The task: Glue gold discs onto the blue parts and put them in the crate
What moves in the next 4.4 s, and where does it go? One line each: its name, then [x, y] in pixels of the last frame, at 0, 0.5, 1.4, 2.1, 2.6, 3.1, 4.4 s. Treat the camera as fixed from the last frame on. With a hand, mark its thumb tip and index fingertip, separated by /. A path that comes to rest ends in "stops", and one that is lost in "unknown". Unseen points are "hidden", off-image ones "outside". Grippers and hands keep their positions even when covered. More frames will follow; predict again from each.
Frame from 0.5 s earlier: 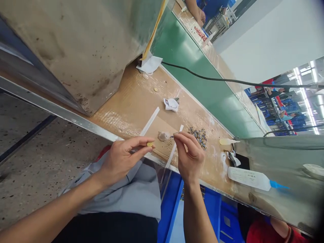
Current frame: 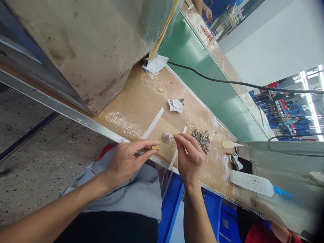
small gold disc: [154, 147] [154, 147] [155, 147] [162, 159] [168, 163] [169, 167] [178, 177]
small blue and gold part: [173, 138] [174, 137] [177, 137] [173, 159] [173, 165] [172, 166] [182, 180]
left hand: [155, 150]/[160, 143] [155, 149]/[159, 143] [155, 150]/[160, 144] [164, 163]/[169, 155] [167, 167]/[179, 160] [169, 168]/[178, 161] [174, 181]/[180, 184]
right hand: [180, 140]/[173, 137] [182, 141]/[174, 137] [184, 138]/[179, 136] [179, 162]/[178, 161] [177, 167]/[178, 166] [179, 171]/[177, 170] [184, 188]/[190, 190]

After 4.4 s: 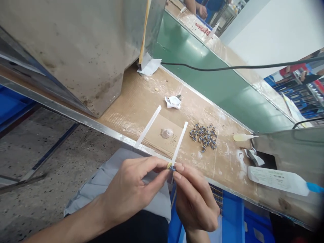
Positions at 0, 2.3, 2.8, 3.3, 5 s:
small gold disc: [170, 165] [187, 201] [185, 199] hidden hidden
small blue and gold part: [173, 168] [187, 200] [186, 199] hidden hidden
right hand: [176, 177]/[177, 175] [187, 204]/[187, 200] [186, 206]/[184, 198] [203, 214]/[200, 209] unknown

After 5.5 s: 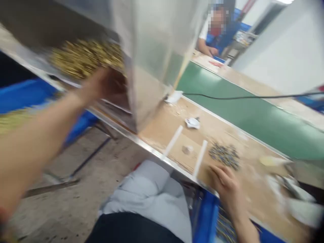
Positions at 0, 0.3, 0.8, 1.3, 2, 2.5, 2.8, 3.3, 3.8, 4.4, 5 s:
small gold disc: hidden hidden [182, 162] [180, 159] [177, 156] [177, 156] [178, 156] [178, 156] [178, 157] [186, 162] [187, 164]
small blue and gold part: hidden [215, 167] [210, 165] [203, 155] [191, 146] [194, 146] [195, 147] [193, 149] [193, 150] [191, 163] [190, 165]
right hand: [214, 173]/[209, 171] [218, 169]/[214, 167] [214, 169]/[209, 166] [207, 157]/[205, 155] [197, 146]/[191, 145] [200, 147]/[194, 145] [200, 148]/[195, 146] [200, 149]/[194, 148] [199, 151]/[194, 150] [197, 166]/[194, 164] [196, 168]/[193, 165]

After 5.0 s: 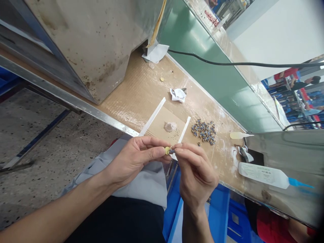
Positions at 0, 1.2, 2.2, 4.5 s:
small gold disc: [167, 151] [170, 152] [172, 156] [183, 192]
small blue and gold part: [172, 151] [171, 154] [173, 160] [183, 191]
left hand: [171, 150]/[171, 147] [173, 154]/[174, 151] [173, 157]/[178, 154] [192, 196]/[186, 178]
right hand: [179, 153]/[176, 152] [178, 160]/[175, 157] [174, 172]/[171, 170] [184, 188]/[182, 191]

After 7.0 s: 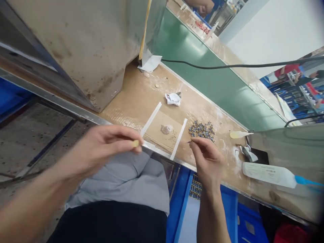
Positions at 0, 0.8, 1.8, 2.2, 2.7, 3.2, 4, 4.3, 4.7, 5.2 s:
small gold disc: hidden [152, 134] [152, 134] [153, 135] [162, 146] [165, 148] [167, 152] [169, 152] [175, 156] [183, 161]
small blue and gold part: [190, 142] [169, 126] [170, 127] [175, 127] [168, 146] [169, 148] [169, 154] [172, 153] [176, 159] [184, 169]
right hand: [194, 144]/[192, 141] [176, 127]/[168, 126] [178, 127]/[172, 125] [181, 128]/[176, 126] [174, 148]/[171, 145] [175, 150]/[173, 147] [178, 157]/[171, 154] [177, 161]/[173, 157] [176, 170]/[178, 167] [188, 164]/[188, 164]

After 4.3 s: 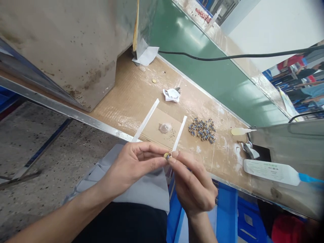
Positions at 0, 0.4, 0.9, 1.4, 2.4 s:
small gold disc: [167, 155] [173, 160] [182, 164] [198, 178] [189, 196]
small blue and gold part: [170, 156] [174, 163] [183, 173] [187, 187] [190, 198]
left hand: [169, 159]/[171, 153] [172, 160]/[180, 159] [178, 165]/[181, 153] [195, 179]/[186, 163] [197, 193]/[188, 176]
right hand: [176, 164]/[171, 161] [175, 174]/[177, 173] [187, 166]/[188, 168] [202, 189]/[208, 189] [190, 190]/[188, 192]

